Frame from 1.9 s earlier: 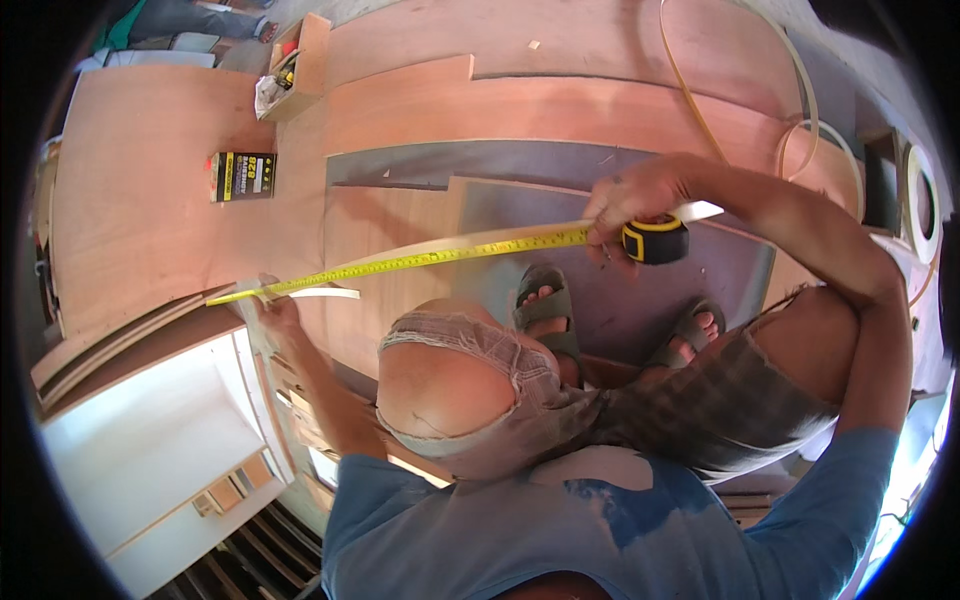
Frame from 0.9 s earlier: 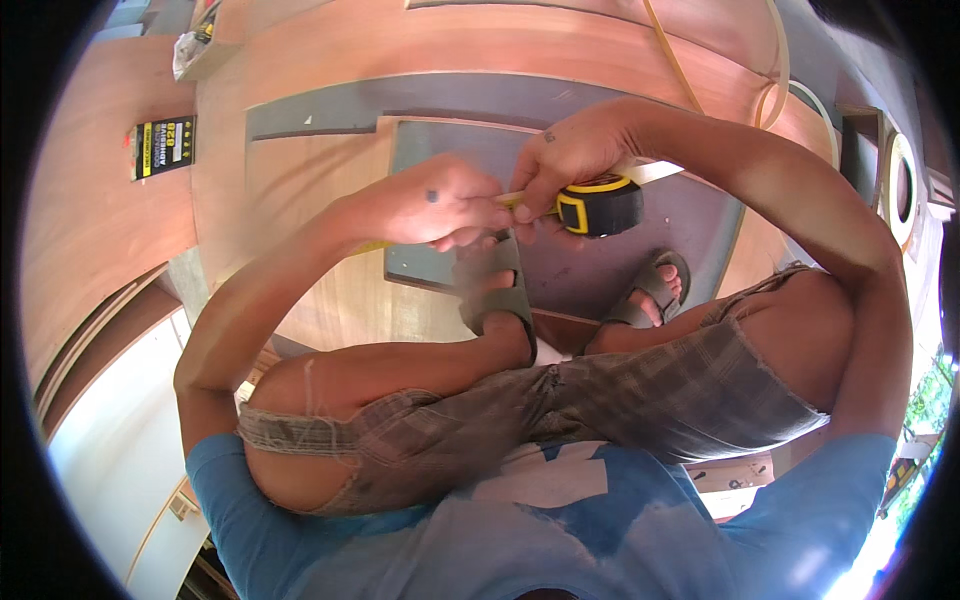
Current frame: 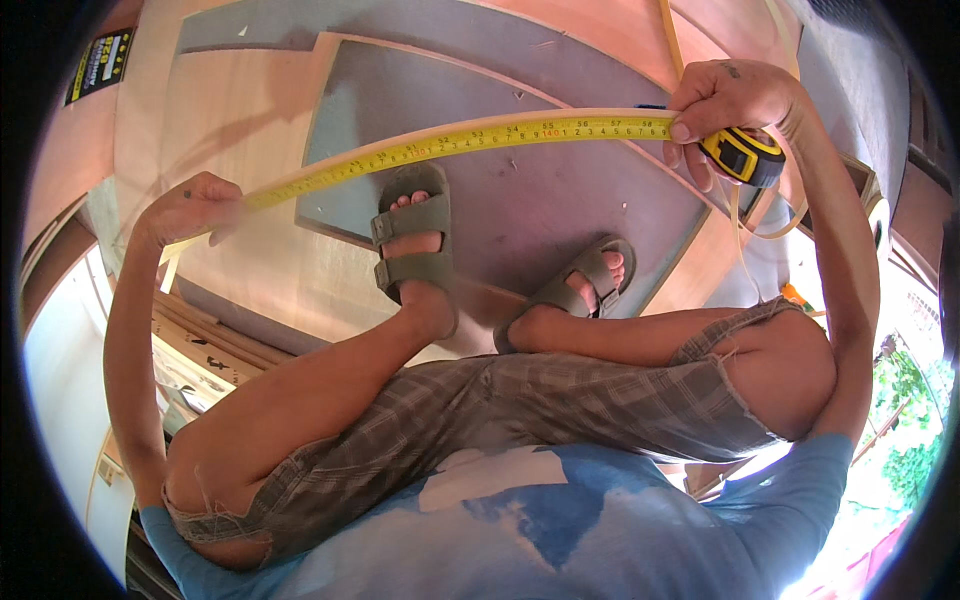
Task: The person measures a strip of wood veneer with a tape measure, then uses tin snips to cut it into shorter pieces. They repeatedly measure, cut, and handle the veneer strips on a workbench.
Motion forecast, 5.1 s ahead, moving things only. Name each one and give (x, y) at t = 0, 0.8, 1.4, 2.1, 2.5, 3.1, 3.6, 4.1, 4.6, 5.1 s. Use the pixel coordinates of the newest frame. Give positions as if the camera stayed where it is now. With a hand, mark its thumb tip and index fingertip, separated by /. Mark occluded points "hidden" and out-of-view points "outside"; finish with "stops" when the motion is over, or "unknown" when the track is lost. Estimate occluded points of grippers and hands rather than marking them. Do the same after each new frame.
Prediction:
yellow and black tape measure: (744, 156) (717, 181) (801, 152) (810, 146) (812, 150) (828, 151) (837, 154) (844, 165) (847, 165) (876, 178)
long curling veneer strip: (465, 124) (537, 128) (505, 87) (468, 64) (475, 53) (484, 51) (508, 47) (528, 42) outside (535, 50)
left hand: (242, 214)/(229, 231) (480, 171)/(436, 187) (297, 164)/(275, 192) (264, 148)/(249, 177) (229, 154)/(216, 183) (191, 173)/(187, 198) (196, 174)/(189, 196) (192, 175)/(198, 183) (346, 144)/(367, 77) (655, 135)/(644, 109)
right hand: (679, 144)/(684, 166) (621, 166)/(635, 188) (761, 132)/(739, 135) (771, 117)/(769, 132) (769, 116)/(770, 131) (787, 122)/(782, 129) (796, 121)/(794, 138) (803, 135)/(796, 143) (799, 132)/(798, 146) (822, 140)/(814, 148)

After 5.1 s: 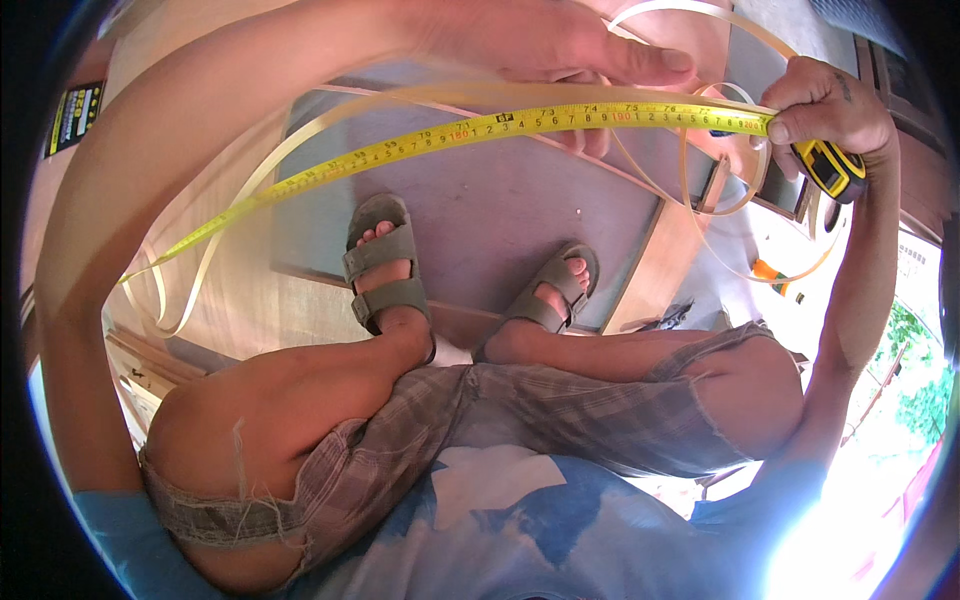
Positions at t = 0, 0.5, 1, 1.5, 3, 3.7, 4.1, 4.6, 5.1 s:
yellow and black tape measure: (830, 168) (824, 192) (822, 195) (824, 194) (783, 204) (780, 212) (731, 243) (680, 258) (693, 265)
long curling veneer strip: (480, 93) (604, 113) (596, 151) (616, 112) (603, 127) (591, 138) (576, 171) (544, 181) (551, 192)
left hand: (600, 174)/(591, 137) (532, 157)/(539, 161) (539, 154)/(521, 171) (529, 152)/(508, 158) (506, 167)/(482, 173) (513, 176)/(487, 190) (542, 200)/(514, 214) (523, 208)/(493, 225) (531, 188)/(510, 220)
right hand: (772, 140)/(765, 146) (771, 168)/(762, 171) (765, 166)/(760, 176) (771, 176)/(754, 168) (748, 164)/(696, 135) (709, 160)/(676, 132) (624, 200)/(621, 199) (586, 202)/(600, 210) (574, 213)/(582, 227)

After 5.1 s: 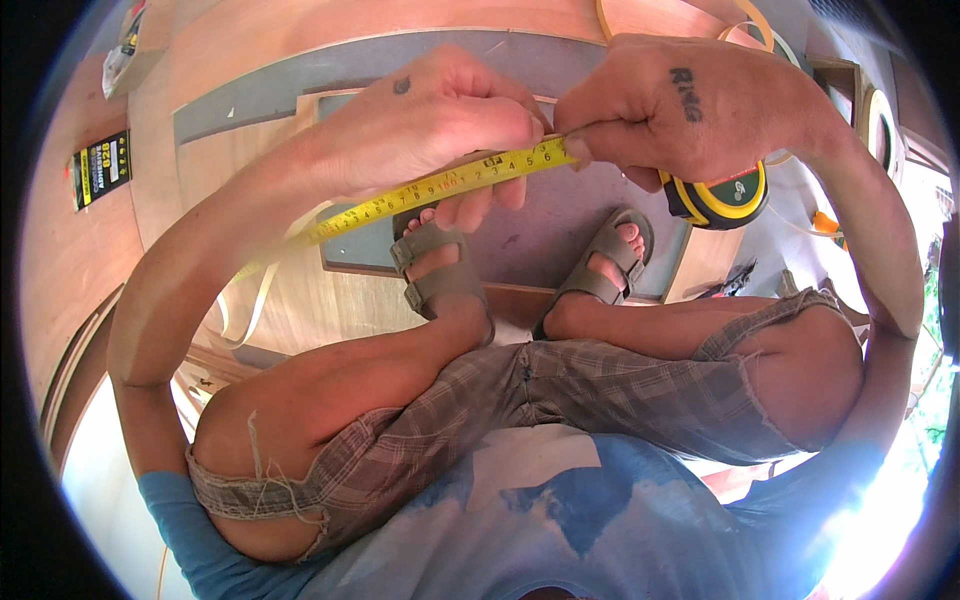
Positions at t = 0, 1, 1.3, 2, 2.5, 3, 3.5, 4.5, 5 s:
yellow and black tape measure: (717, 195) (685, 190) hidden hidden hidden hidden hidden (728, 240) (728, 240)
red and black tin snips: (727, 285) (727, 285) (727, 285) (727, 285) (727, 285) (727, 285) (727, 285) (727, 285) (771, 292)
long curling veneer strip: (549, 138) (535, 123) (709, 80) (570, 38) outside outside outside (667, 78) (646, 28)
left hand: (529, 138)/(519, 175) (517, 124)/(509, 144) (490, 100)/(483, 125) (453, 50)/(449, 65) outside outside outside (610, 63)/(594, 83) (587, 16)/(580, 45)
right hand: (571, 153)/(589, 170) (606, 147)/(566, 124) (561, 118)/(533, 95) (650, 199)/(634, 165) (649, 320)/(631, 307) (633, 293)/(611, 283) (708, 286)/(665, 268) (687, 287)/(707, 287) (745, 276)/(763, 246)

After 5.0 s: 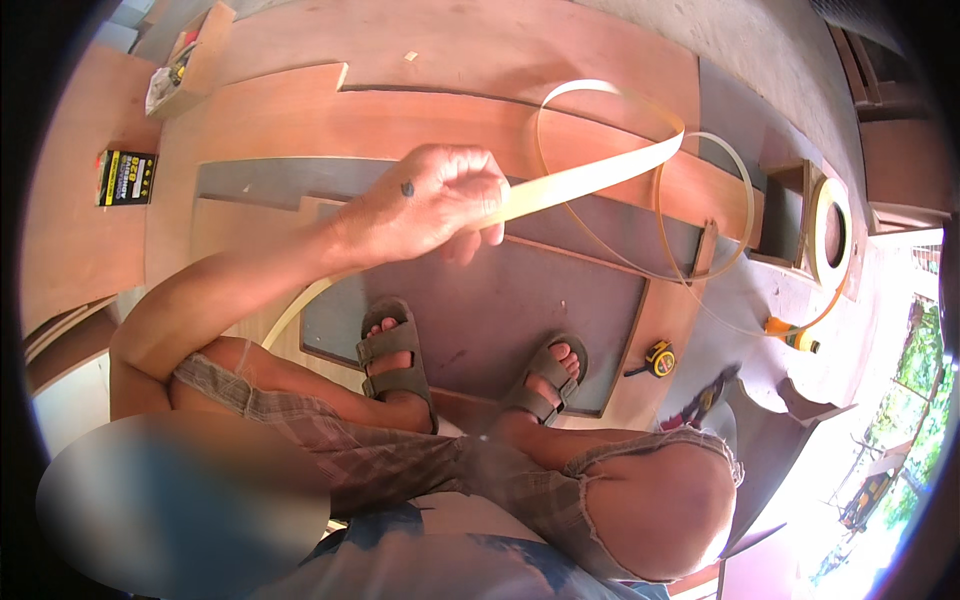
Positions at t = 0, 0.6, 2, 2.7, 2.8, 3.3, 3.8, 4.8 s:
red and black tin snips: (702, 402) (562, 316) (550, 316) (551, 319) (551, 322) (552, 328) stops
long curling veneer strip: (547, 190) (552, 180) (553, 191) (553, 198) (553, 202) (550, 214) stops
left hand: (500, 185)/(494, 208) (504, 178)/(497, 201) (499, 196)/(500, 205) (498, 208)/(508, 205) (500, 216)/(516, 201) (480, 242)/(527, 229) (493, 253)/(520, 225) (489, 258)/(522, 225)
right hand: (672, 390)/(697, 360) (574, 395)/(559, 334) (557, 395)/(548, 329) (564, 402)/(552, 336) (567, 400)/(556, 333) (566, 406)/(560, 341) stops

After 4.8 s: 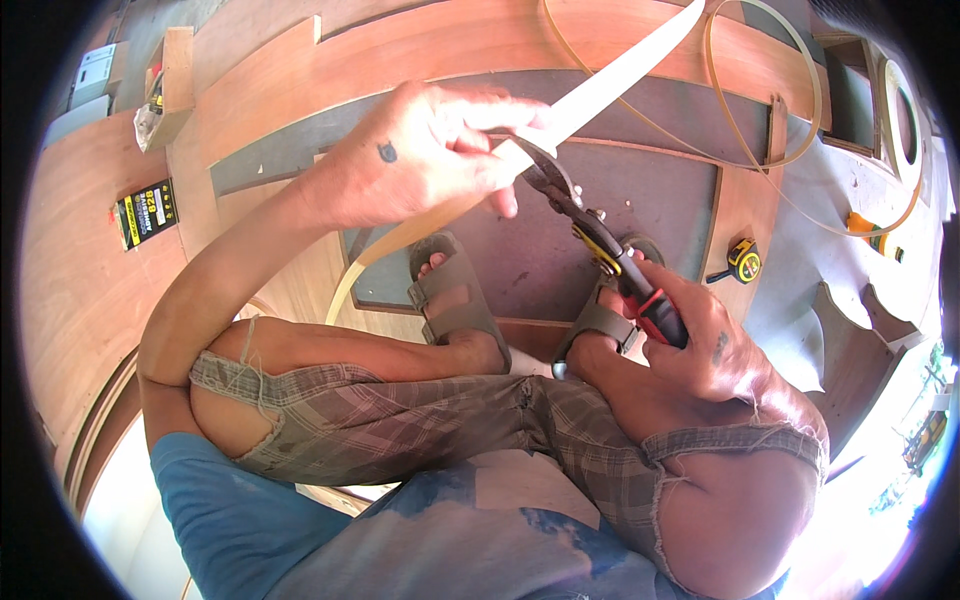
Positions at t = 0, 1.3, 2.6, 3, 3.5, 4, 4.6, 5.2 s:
red and black tin snips: (603, 246) (752, 292) (740, 358) (740, 358) (740, 358) (740, 358) hidden hidden
long curling veneer strip: (578, 108) (618, 103) (629, 137) (748, 104) (764, 157) outside (256, 90) (160, 108)
shorter veneer strip: hidden (410, 242) (301, 131) (348, 80) (614, 186) (200, 58) (211, 271) (214, 212)
left hand: (509, 170)/(547, 119) (482, 191)/(544, 126) (177, 63)/(177, 47) outside (723, 15)/(733, 30) unknown
right hand: (642, 343)/(624, 267) (727, 343)/(759, 302) (747, 205)/(755, 171) (776, 184)/(785, 173) (786, 235)/(803, 223) (786, 221)/(795, 225) (730, 213)/(726, 156) (219, 165)/(226, 166)

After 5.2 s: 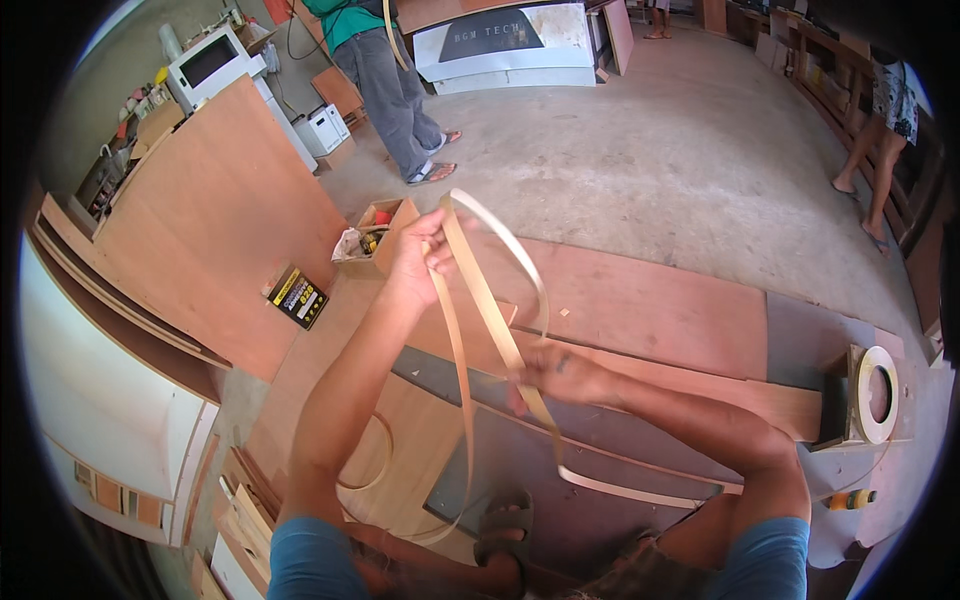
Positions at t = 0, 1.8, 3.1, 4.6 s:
long curling veneer strip: (495, 322) (513, 402) (722, 348) (703, 310)
shorter veneer strip: (463, 390) (537, 452) (649, 401) (632, 418)
left hand: (441, 206)/(458, 212) (598, 327)/(592, 308) (743, 196)/(739, 204) (651, 43)/(649, 8)
right hand: (510, 380)/(500, 379) (572, 139)/(574, 138) (740, 125)/(733, 98) (756, 165)/(742, 66)

